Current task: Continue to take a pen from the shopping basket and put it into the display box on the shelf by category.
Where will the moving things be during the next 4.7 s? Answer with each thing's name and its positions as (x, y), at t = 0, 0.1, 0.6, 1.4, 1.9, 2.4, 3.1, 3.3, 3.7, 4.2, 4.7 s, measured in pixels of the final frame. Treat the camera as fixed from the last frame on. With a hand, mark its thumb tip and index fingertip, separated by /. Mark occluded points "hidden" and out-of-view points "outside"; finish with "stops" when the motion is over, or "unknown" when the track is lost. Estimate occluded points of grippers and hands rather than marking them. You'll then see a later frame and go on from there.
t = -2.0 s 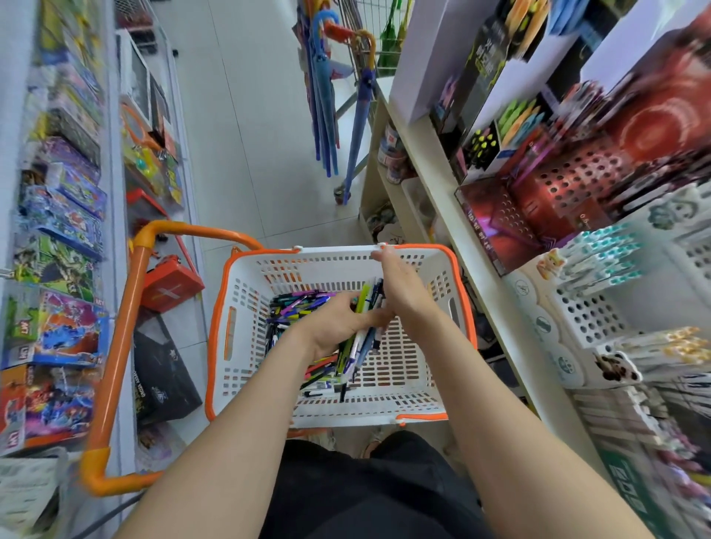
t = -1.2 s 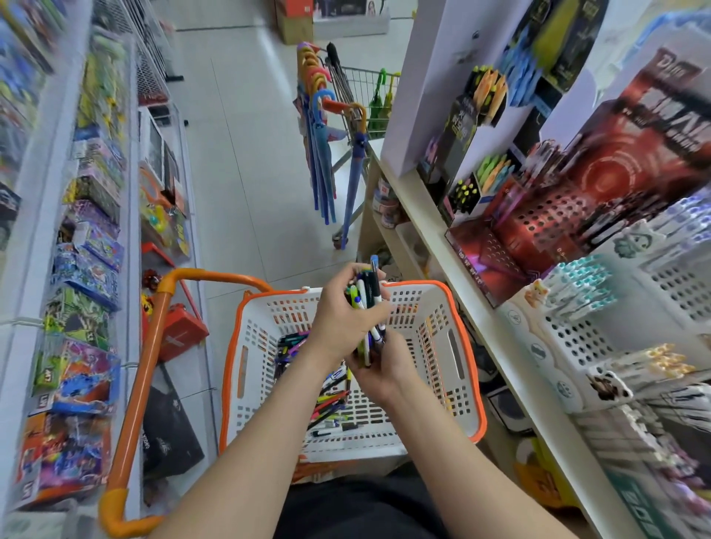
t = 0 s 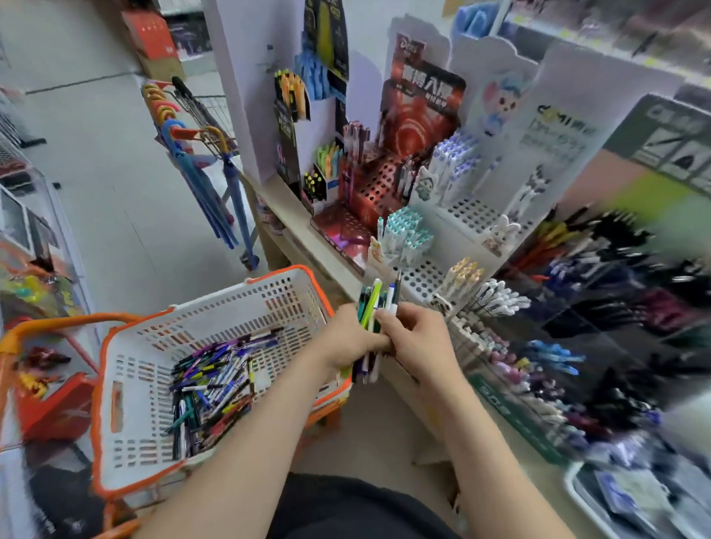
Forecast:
bunch of assorted pens: (373, 328) (407, 338) (500, 368) (512, 363) (512, 360) (515, 379) (532, 412) (526, 408) (508, 379) (513, 382) (515, 397)
lime green pen: (368, 311) (396, 329) (485, 361) (500, 359) (496, 353) (501, 369) (525, 399) (519, 395) (494, 373) (506, 373) (516, 369)
left hand: (392, 350)/(387, 336) (431, 359)/(429, 342) (531, 385)/(535, 369) (537, 335)/(556, 354) (536, 347)/(544, 352) (551, 370)/(559, 389) (573, 421)/(582, 425) (570, 421)/(574, 420) (543, 381)/(543, 383) (556, 375)/(548, 384) (560, 393)/(554, 397)
right hand: (381, 313)/(373, 323) (421, 323)/(408, 332) (523, 358)/(510, 366) (586, 357)/(584, 352) (561, 364)/(551, 361) (565, 368)/(574, 361) (560, 368)/(550, 372) (563, 358)/(555, 363) (636, 339)/(637, 344) (559, 356)/(559, 346) (556, 361)/(552, 380)

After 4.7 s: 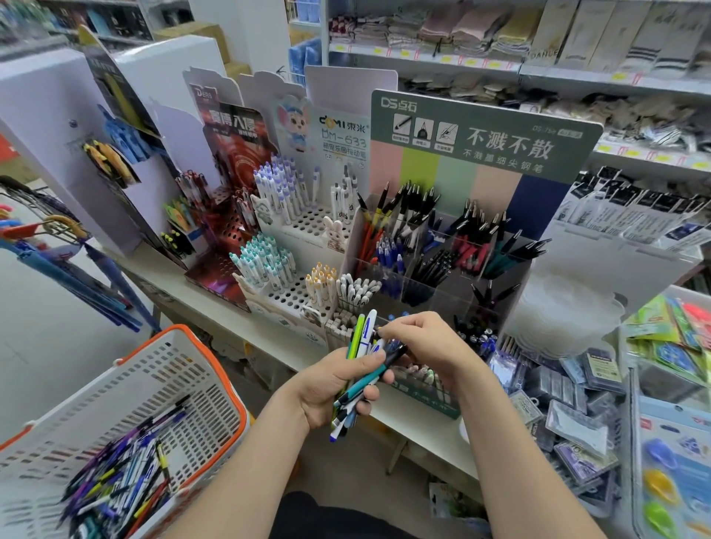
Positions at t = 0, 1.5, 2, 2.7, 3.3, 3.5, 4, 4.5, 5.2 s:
bunch of assorted pens: (358, 376) (354, 377) (349, 362) (356, 335) (369, 369) (368, 377) (356, 360) stops
lime green pen: (352, 350) (356, 348) (340, 342) (347, 337) (368, 338) (370, 346) (403, 309) (363, 387) (358, 373)
yellow and black pen: hidden (355, 391) (349, 365) (367, 341) hidden hidden hidden hidden hidden
left hand: (387, 357)/(395, 361) (392, 369)/(389, 369) (373, 327)/(378, 343) (377, 321)/(372, 312) (409, 360)/(407, 364) (409, 370)/(407, 374) (378, 323)/(389, 343) (387, 351)/(384, 359) (379, 315)/(390, 345)
right hand: (382, 329)/(382, 348) (378, 337)/(375, 353) (412, 304)/(413, 299) (387, 346)/(367, 333) (384, 307)/(375, 308) (375, 319)/(371, 325) (427, 303)/(419, 295) (380, 339)/(372, 327) (401, 326)/(395, 317)

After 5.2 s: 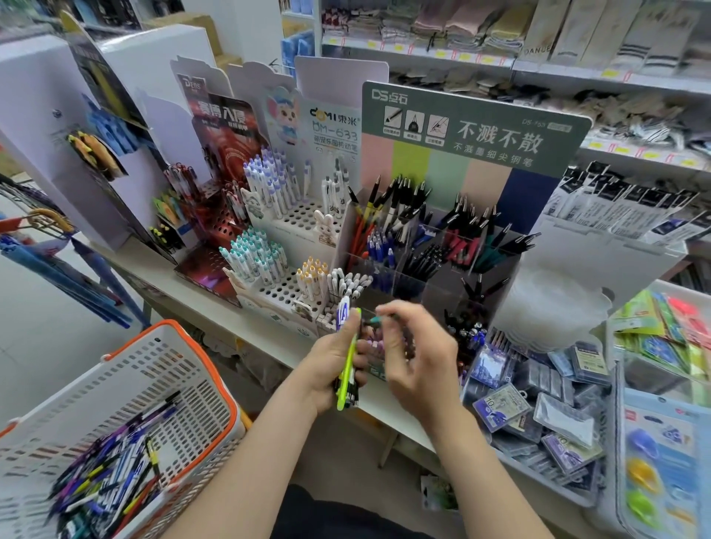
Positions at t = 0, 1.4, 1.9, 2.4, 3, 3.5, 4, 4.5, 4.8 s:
bunch of assorted pens: (347, 356) (366, 353) (332, 317) (331, 302) (322, 306) (311, 289) (339, 289) (362, 277) (385, 258)
lime green pen: (348, 367) (361, 382) (332, 336) (325, 325) (315, 325) (312, 301) (338, 303) (365, 293) (391, 270)
white pen with blue markings: hidden (393, 325) (360, 264) hidden hidden hidden hidden hidden hidden
white pen with blue markings: hidden hidden (337, 298) (340, 287) (367, 259) (342, 276) hidden hidden hidden
teal and black pen: hidden hidden hidden hidden (317, 327) (317, 305) (351, 298) (426, 239) (500, 210)
dark blue pen: hidden hidden hidden hidden hidden hidden hidden (362, 261) (383, 237)
left hand: (369, 309)/(380, 339) (399, 357)/(388, 349) (355, 315)/(346, 312) (353, 310)/(347, 303) (344, 309)/(338, 309) (330, 275)/(333, 282) (359, 273)/(364, 284) (382, 258)/(389, 277) (405, 236)/(413, 253)
right hand: (390, 319)/(384, 310) (426, 296)/(414, 292) (381, 254)/(380, 244) (360, 261)/(350, 263) (405, 241)/(404, 240) (348, 276)/(348, 280) (382, 267)/(371, 270) (461, 243)/(460, 237) (528, 220)/(526, 219)

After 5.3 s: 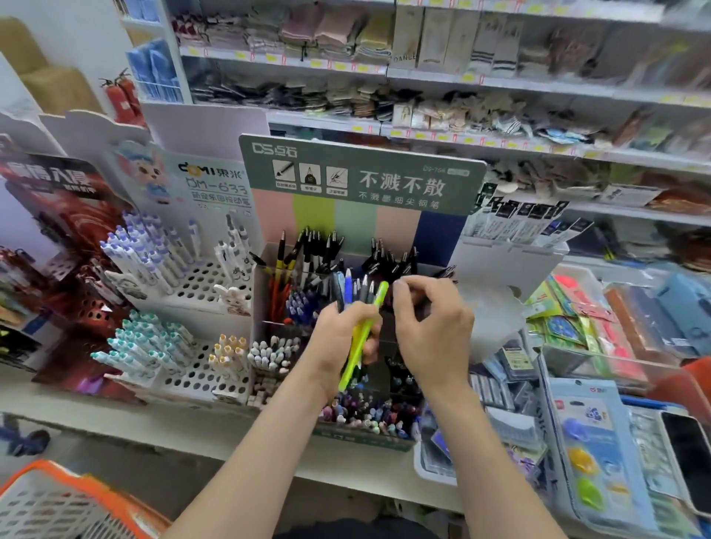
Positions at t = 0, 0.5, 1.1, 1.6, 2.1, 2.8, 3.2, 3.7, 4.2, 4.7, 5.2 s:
bunch of assorted pens: (351, 311) (328, 333) (329, 354) (325, 344) (285, 324) (323, 332) (354, 324) (315, 316) (249, 312) (277, 321) (280, 319)
lime green pen: (363, 336) (370, 343) hidden hidden (387, 384) stops
white and black pen: hidden hidden (342, 342) (351, 360) (320, 251) hidden hidden hidden hidden hidden hidden
teal and black pen: hidden hidden hidden hidden (296, 321) (362, 297) (444, 276) hidden hidden hidden hidden
yellow and black pen: hidden (337, 362) (336, 372) (330, 366) (292, 333) (330, 332) (365, 322) (330, 315) (272, 263) hidden hidden
white and black pen: hidden hidden hidden hidden hidden hidden hidden hidden (265, 325) (300, 326) (310, 264)
dark blue pen: (348, 292) (323, 317) (324, 332) (323, 323) (272, 303) (315, 302) (349, 330) (314, 327) (253, 325) (283, 328) (286, 318)
light blue pen: hidden hidden (314, 326) (313, 319) (261, 299) (313, 293) (342, 290) (304, 278) (233, 289) (266, 295) (269, 301)
left hand: (378, 311)/(379, 320) (351, 328)/(353, 337) (346, 334)/(356, 349) (343, 329)/(354, 343) (290, 292)/(306, 307) (336, 295)/(347, 311) (363, 307)/(370, 304) (327, 295)/(342, 297) (263, 287)/(270, 294) (293, 292)/(304, 310) (278, 301)/(290, 305)
right hand: (401, 283)/(402, 279) (393, 313)/(398, 298) (372, 358)/(368, 355) (374, 314)/(369, 321) (325, 238)/(330, 233) (391, 257)/(383, 254) (437, 268)/(437, 251) (334, 268)/(336, 261) (281, 238)/(276, 230) (310, 273)/(305, 272) (316, 249)/(315, 242)

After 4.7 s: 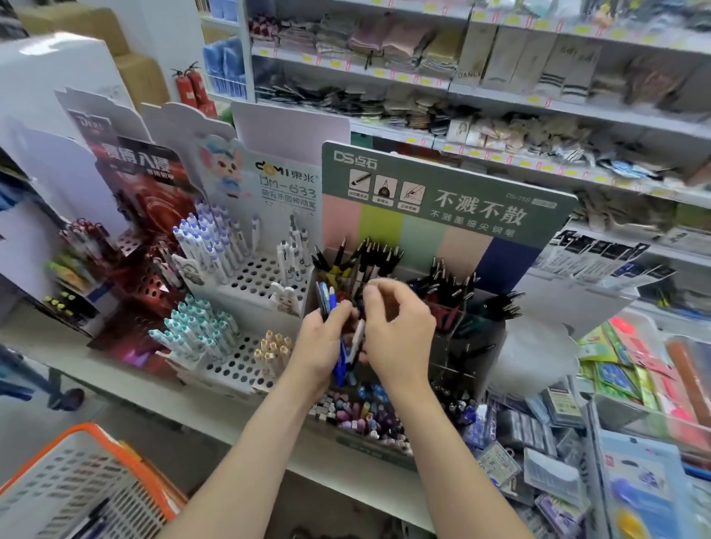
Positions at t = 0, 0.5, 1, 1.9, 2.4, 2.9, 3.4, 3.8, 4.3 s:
bunch of assorted pens: (332, 328) (334, 327) (342, 336) (351, 341) hidden hidden hidden hidden hidden
white and black pen: (357, 338) (370, 275) hidden hidden hidden hidden hidden hidden hidden
dark blue pen: (337, 336) (339, 326) (362, 344) hidden hidden hidden hidden hidden hidden
light blue pen: (324, 300) (325, 307) (344, 319) (362, 333) (393, 367) hidden hidden hidden hidden
black pen: hidden hidden hidden (354, 318) (367, 332) (377, 356) (402, 327) hidden hidden
left hand: (350, 301)/(359, 320) (334, 308)/(346, 314) (351, 334)/(363, 332) (365, 321)/(365, 336) (357, 335)/(383, 345) (373, 352)/(384, 360) (368, 352)/(382, 332) (375, 347)/(390, 328) (300, 387)/(328, 378)
right hand: (373, 286)/(368, 284) (378, 261)/(378, 254) (384, 297)/(381, 293) (370, 302)/(370, 290) (404, 358)/(401, 342) (392, 338)/(386, 334) (413, 325)/(408, 319) (416, 334)/(410, 319) (341, 399)/(336, 398)

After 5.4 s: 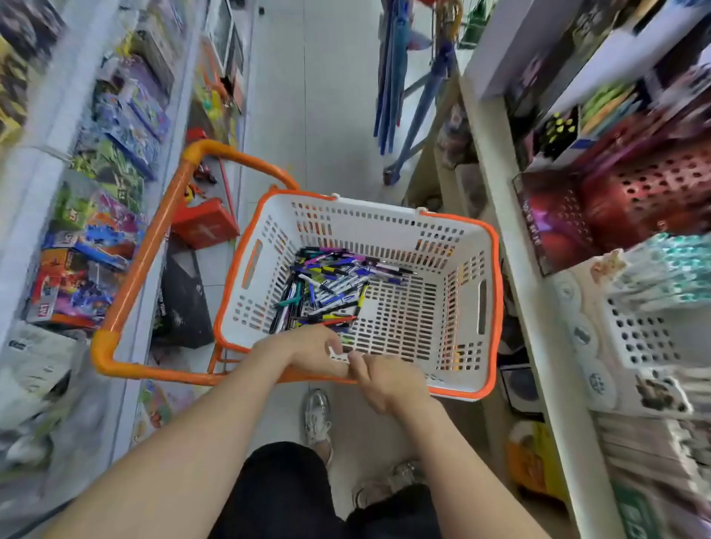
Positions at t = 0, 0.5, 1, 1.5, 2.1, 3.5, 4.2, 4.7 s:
bunch of white, black and red pens: hidden hidden (344, 301) (332, 301) (324, 299) (306, 284) (346, 238) (364, 222)
left hand: (355, 373)/(339, 363) (333, 319)/(333, 285) (343, 337)/(334, 284) (320, 315)/(323, 295) (324, 313)/(321, 307) (310, 268)/(313, 276) (366, 228)/(367, 224) (393, 237)/(390, 161)
right hand: (350, 353)/(357, 372) (341, 351)/(346, 359) (343, 342)/(350, 357) (338, 334)/(348, 349) (335, 334)/(342, 347) (337, 329)/(350, 331) (371, 282)/(348, 289) (373, 246)/(355, 229)

